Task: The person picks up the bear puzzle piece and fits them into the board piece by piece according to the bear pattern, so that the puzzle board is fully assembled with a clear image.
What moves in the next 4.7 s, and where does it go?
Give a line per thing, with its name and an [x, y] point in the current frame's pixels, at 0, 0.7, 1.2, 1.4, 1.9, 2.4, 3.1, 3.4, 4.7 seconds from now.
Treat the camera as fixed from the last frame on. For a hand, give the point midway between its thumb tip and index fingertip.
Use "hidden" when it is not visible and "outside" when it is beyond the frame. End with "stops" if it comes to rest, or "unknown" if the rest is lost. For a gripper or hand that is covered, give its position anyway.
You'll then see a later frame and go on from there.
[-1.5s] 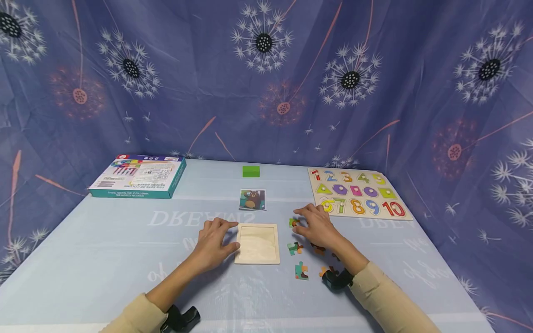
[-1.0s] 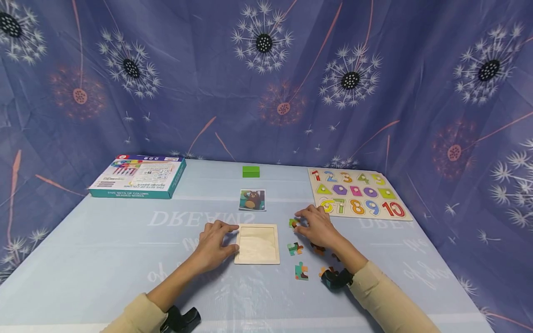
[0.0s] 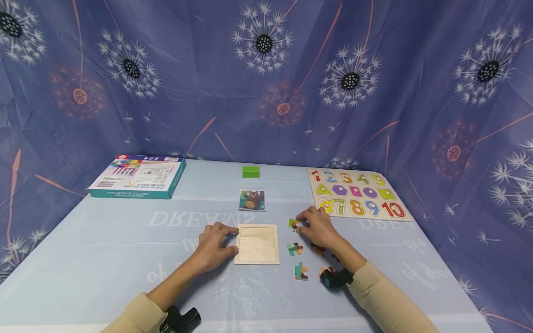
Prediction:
green corner jigsaw piece: [294, 224] [294, 224] [294, 225] [294, 225] [294, 224] [294, 223] [284, 222] [275, 224] [252, 231]
right hand: [297, 227] [297, 228] [297, 228] [297, 228] [298, 227] [297, 225] [287, 226] [279, 227] [256, 233]

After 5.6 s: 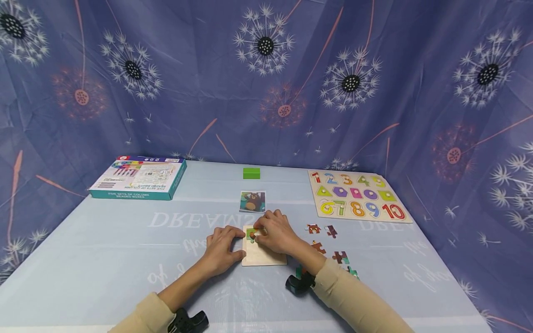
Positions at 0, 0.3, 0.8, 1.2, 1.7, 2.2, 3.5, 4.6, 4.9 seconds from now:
right hand: [255, 237] [254, 236] [256, 234] [271, 226] [295, 226] [311, 228] [317, 231] [314, 229] [308, 229]

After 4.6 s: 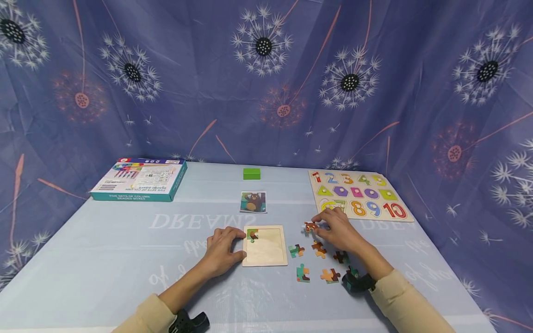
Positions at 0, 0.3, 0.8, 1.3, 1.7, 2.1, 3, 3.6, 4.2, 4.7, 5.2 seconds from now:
brown bear-face jigsaw piece: [311, 227] [305, 225] [289, 229] [277, 232] [269, 233] [265, 233] stops
left hand: [244, 248] [244, 248] [244, 248] [244, 248] [244, 248] [244, 248] [244, 248] [245, 248] [253, 237] [258, 235] [260, 235]
right hand: [314, 229] [308, 229] [293, 233] [280, 235] [271, 236] [268, 236] stops

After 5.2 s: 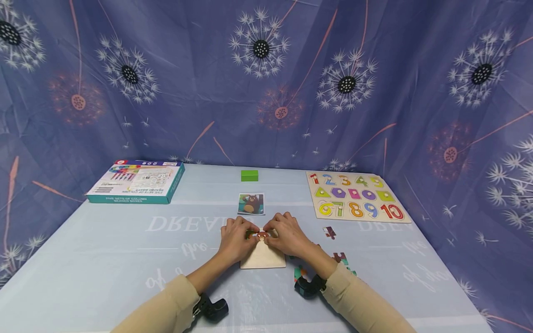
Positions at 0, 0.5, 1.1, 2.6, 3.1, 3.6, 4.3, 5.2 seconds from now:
right hand: [264, 238] [264, 238] [266, 236] [318, 231] [329, 232] [334, 231] stops

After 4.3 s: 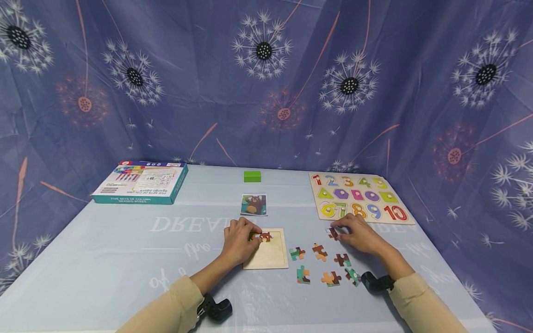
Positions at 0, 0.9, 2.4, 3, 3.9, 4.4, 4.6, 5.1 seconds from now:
dark purple corner jigsaw piece: [333, 233] [332, 234] [296, 231] [282, 235] [276, 236] stops
right hand: [338, 234] [338, 236] [300, 234] [285, 236] [278, 239] stops

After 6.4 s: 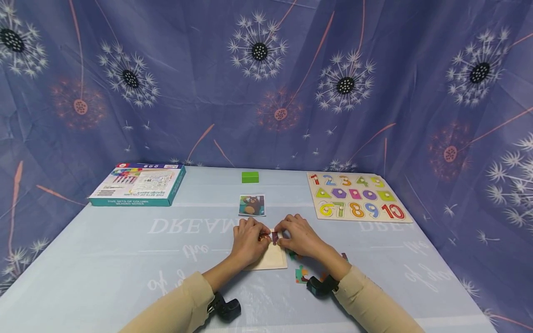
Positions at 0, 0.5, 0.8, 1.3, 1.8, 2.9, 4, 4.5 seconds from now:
left hand: [269, 239] [268, 238] [266, 236] [250, 235] [242, 245] [243, 251] stops
right hand: [277, 239] [277, 240] [276, 240] [276, 240] [277, 240] [277, 239] [292, 251] [296, 256]

